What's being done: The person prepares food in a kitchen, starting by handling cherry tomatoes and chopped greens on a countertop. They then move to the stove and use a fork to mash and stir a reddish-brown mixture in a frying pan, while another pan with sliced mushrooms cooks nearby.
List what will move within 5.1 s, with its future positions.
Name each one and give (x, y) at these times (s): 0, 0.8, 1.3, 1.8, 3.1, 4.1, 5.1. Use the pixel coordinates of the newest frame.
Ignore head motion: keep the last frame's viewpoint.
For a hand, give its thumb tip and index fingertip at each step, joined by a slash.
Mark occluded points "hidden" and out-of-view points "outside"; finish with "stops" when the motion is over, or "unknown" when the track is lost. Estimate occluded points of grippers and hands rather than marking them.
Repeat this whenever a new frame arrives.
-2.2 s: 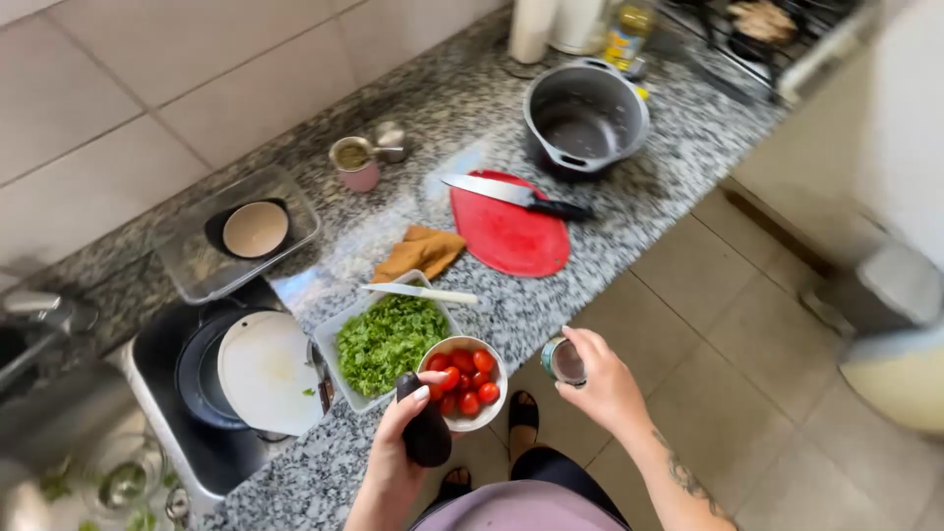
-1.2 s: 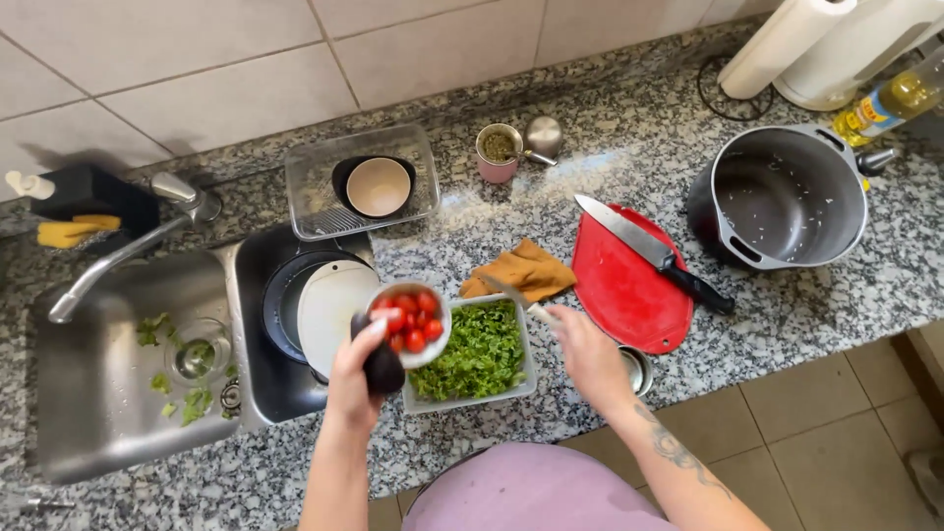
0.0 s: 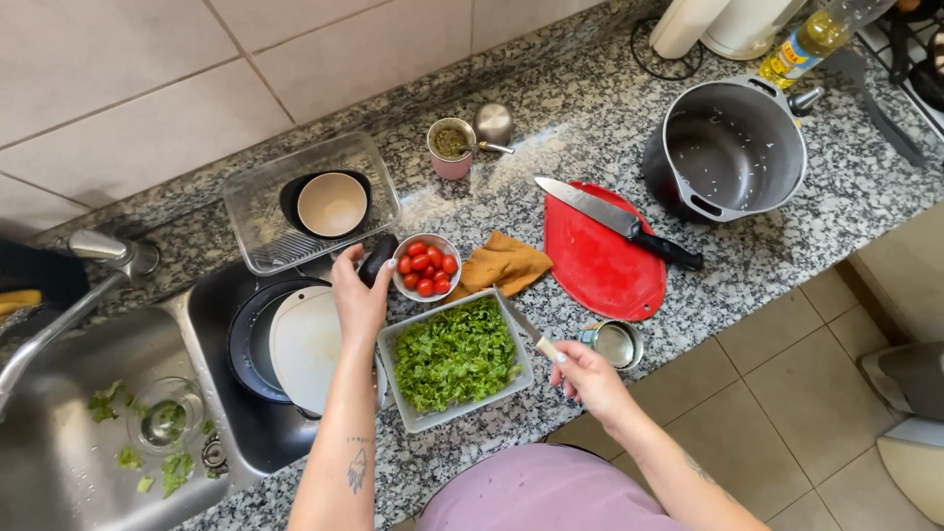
small white-handled knife: (537, 338) (565, 368) (627, 365) (660, 345) hidden hidden hidden
single cherry tomato: hidden hidden (478, 294) (569, 387) (872, 258) hidden hidden
left hand: (392, 263)/(358, 247) (442, 286)/(447, 282) (483, 311)/(479, 282) (570, 397)/(573, 372) (882, 245)/(891, 253) (926, 130)/(928, 132) (898, 72)/(888, 40)
right hand: (560, 355)/(544, 349) (588, 385)/(569, 385) (633, 388)/(613, 373) (663, 372)/(647, 346) outside (847, 28)/(842, 25) outside

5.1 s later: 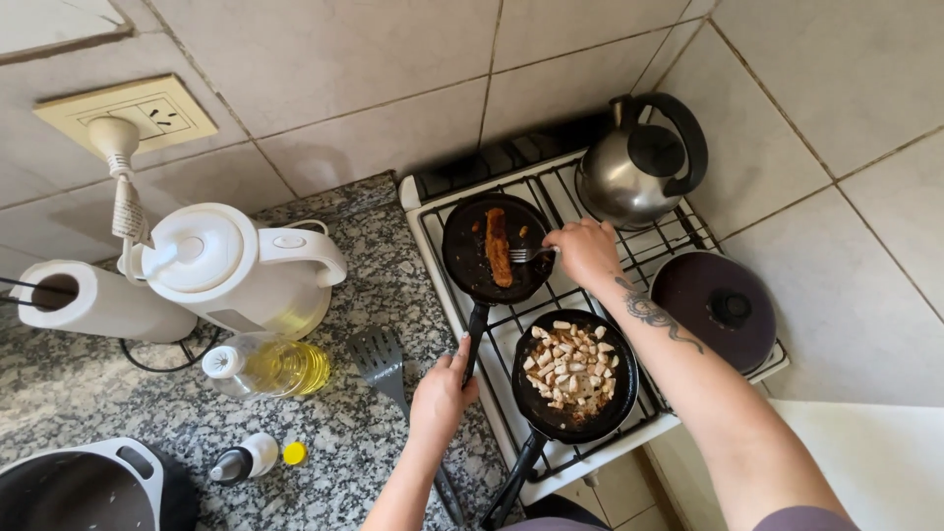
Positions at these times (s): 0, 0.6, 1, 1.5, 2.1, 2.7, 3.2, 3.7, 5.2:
metal fork: (531, 254) (527, 252) (539, 241) (520, 233) (533, 273) (531, 255) (510, 277) (512, 245) (545, 267)
reddish-brown food mixture: (497, 248) (501, 254) (497, 253) (490, 255) (492, 255) (491, 259) (490, 259) (489, 260) (509, 263)
left hand: (470, 378)/(463, 335) (471, 382)/(466, 337) (473, 382)/(466, 340) (473, 383)/(466, 340) (476, 385)/(469, 341) (477, 386)/(471, 343) (476, 386)/(469, 343) (479, 389)/(464, 347) (484, 379)/(473, 384)
right hand: (567, 250)/(543, 242) (557, 250)/(530, 241) (579, 240)/(560, 240) (557, 234)/(533, 227) (568, 267)/(545, 263) (571, 259)/(547, 247) (550, 289)/(524, 278) (557, 259)/(526, 242) (586, 270)/(561, 260)

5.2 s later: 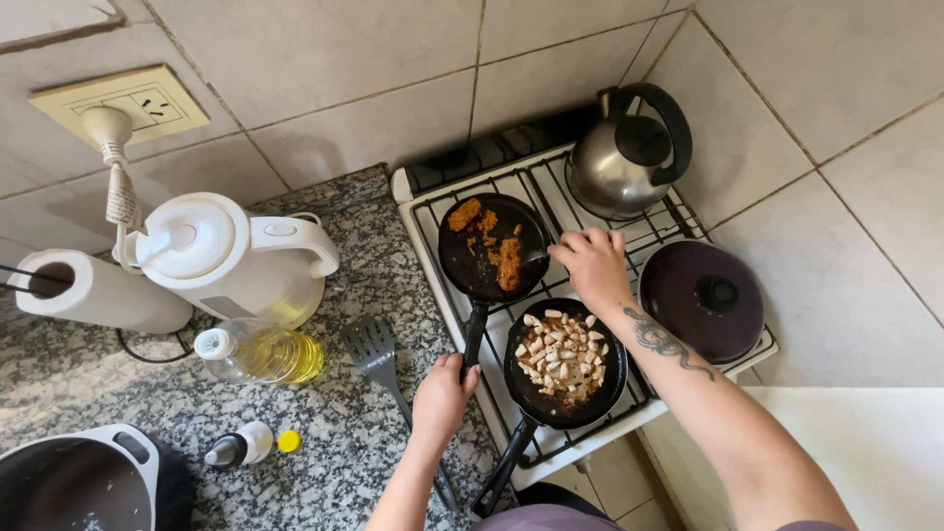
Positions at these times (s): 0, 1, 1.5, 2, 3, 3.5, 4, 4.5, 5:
metal fork: (535, 257) (535, 256) (520, 227) (505, 198) (493, 226) (496, 261) (496, 252) (492, 261) (493, 266)
right hand: (576, 259)/(551, 250) (569, 263)/(548, 258) (540, 207)/(511, 190) (531, 212)/(502, 197) (540, 232)/(508, 219) (534, 273)/(513, 261) (541, 266)/(514, 253) (535, 270)/(509, 259) (531, 281)/(507, 266)

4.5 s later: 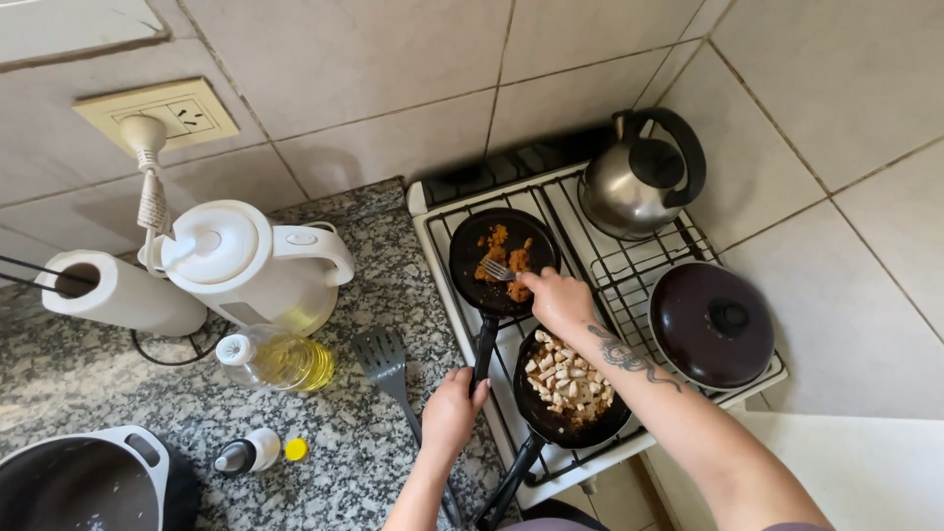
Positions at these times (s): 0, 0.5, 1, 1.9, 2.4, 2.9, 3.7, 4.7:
small white-handled knife: hidden hidden hidden outside outside outside (513, 295) (532, 274)
metal fork: (504, 274) (505, 280) (505, 268) (456, 364) (483, 360) (580, 331) (558, 281) (555, 283)
left hand: (487, 378)/(475, 384) (488, 378)/(477, 382) (490, 379)/(479, 386) (329, 525)/(328, 518) outside unknown
right hand: (547, 285)/(521, 273) (543, 296)/(519, 280) (534, 294)/(519, 276) (486, 386)/(474, 368) (507, 383)/(496, 359) (598, 369)/(595, 344) (597, 296)/(575, 289) (596, 300)/(572, 290)

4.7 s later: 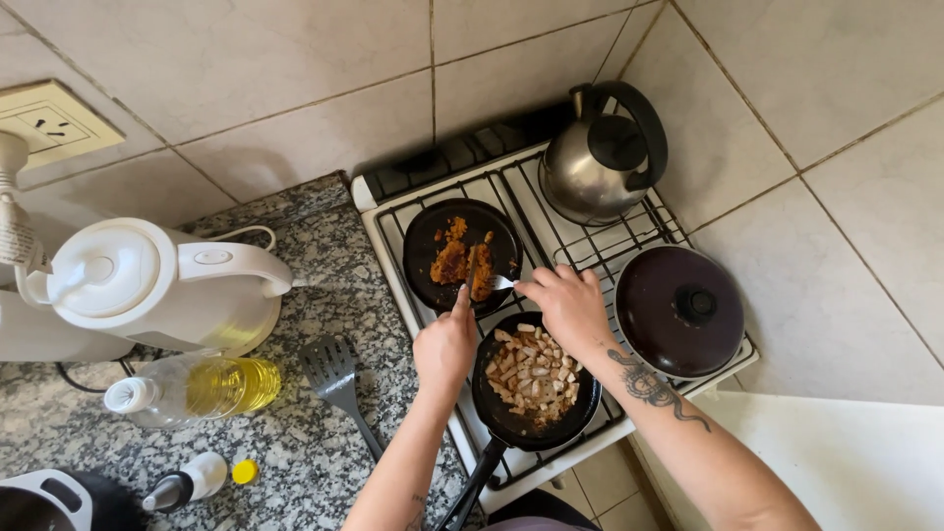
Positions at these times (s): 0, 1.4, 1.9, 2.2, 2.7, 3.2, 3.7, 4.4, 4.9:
small white-handled knife: (468, 283) (473, 287) (473, 297) (467, 300) (462, 306) (459, 304) (457, 316) (437, 349) (424, 347)
metal fork: (506, 283) (507, 282) (506, 283) (511, 280) (511, 284) (516, 274) (522, 263) (516, 264) (512, 262)
left hand: (469, 314)/(463, 291) (472, 329)/(468, 301) (465, 344)/(470, 312) (467, 339)/(466, 310) (465, 343)/(461, 315) (459, 343)/(457, 315) (461, 344)/(453, 324) (460, 390)/(435, 394) (453, 379)/(430, 387)
right hand: (550, 299)/(524, 289) (549, 298)/(525, 290) (546, 296)/(525, 291) (555, 290)/(529, 286) (553, 291)/(529, 289) (557, 287)/(536, 280) (553, 278)/(534, 269) (541, 272)/(530, 268) (541, 272)/(527, 266)

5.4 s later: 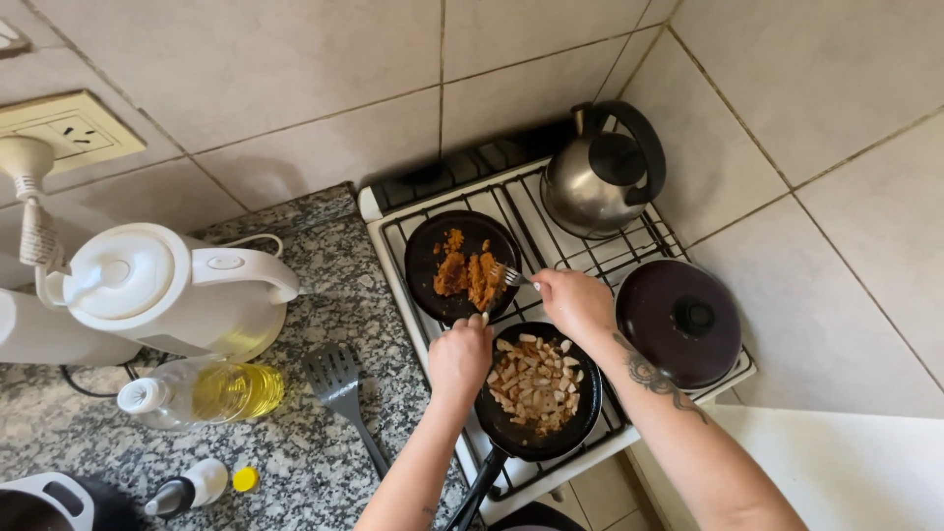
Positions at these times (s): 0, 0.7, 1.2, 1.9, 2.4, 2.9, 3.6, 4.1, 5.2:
small white-handled knife: (485, 313) (433, 339) (440, 350) (444, 348) (444, 350) (443, 349) (476, 327) (471, 317) (465, 299)
metal fork: (518, 279) (490, 289) (490, 279) (489, 293) (503, 309) (508, 290) (505, 295) (508, 302) (520, 288)
left hand: (492, 332)/(476, 326) (463, 380)/(433, 387) (464, 394)/(440, 389) (465, 395)/(443, 391) (464, 394)/(443, 391) (466, 395)/(442, 390) (484, 347)/(465, 350) (477, 334)/(460, 345) (466, 333)/(463, 307)
right hand: (540, 286)/(534, 285) (511, 302)/(500, 293) (511, 289)/(503, 282) (516, 309)/(502, 298) (524, 329)/(514, 315) (528, 306)/(517, 295) (526, 319)/(518, 309) (530, 321)/(524, 317) (548, 312)/(535, 302)

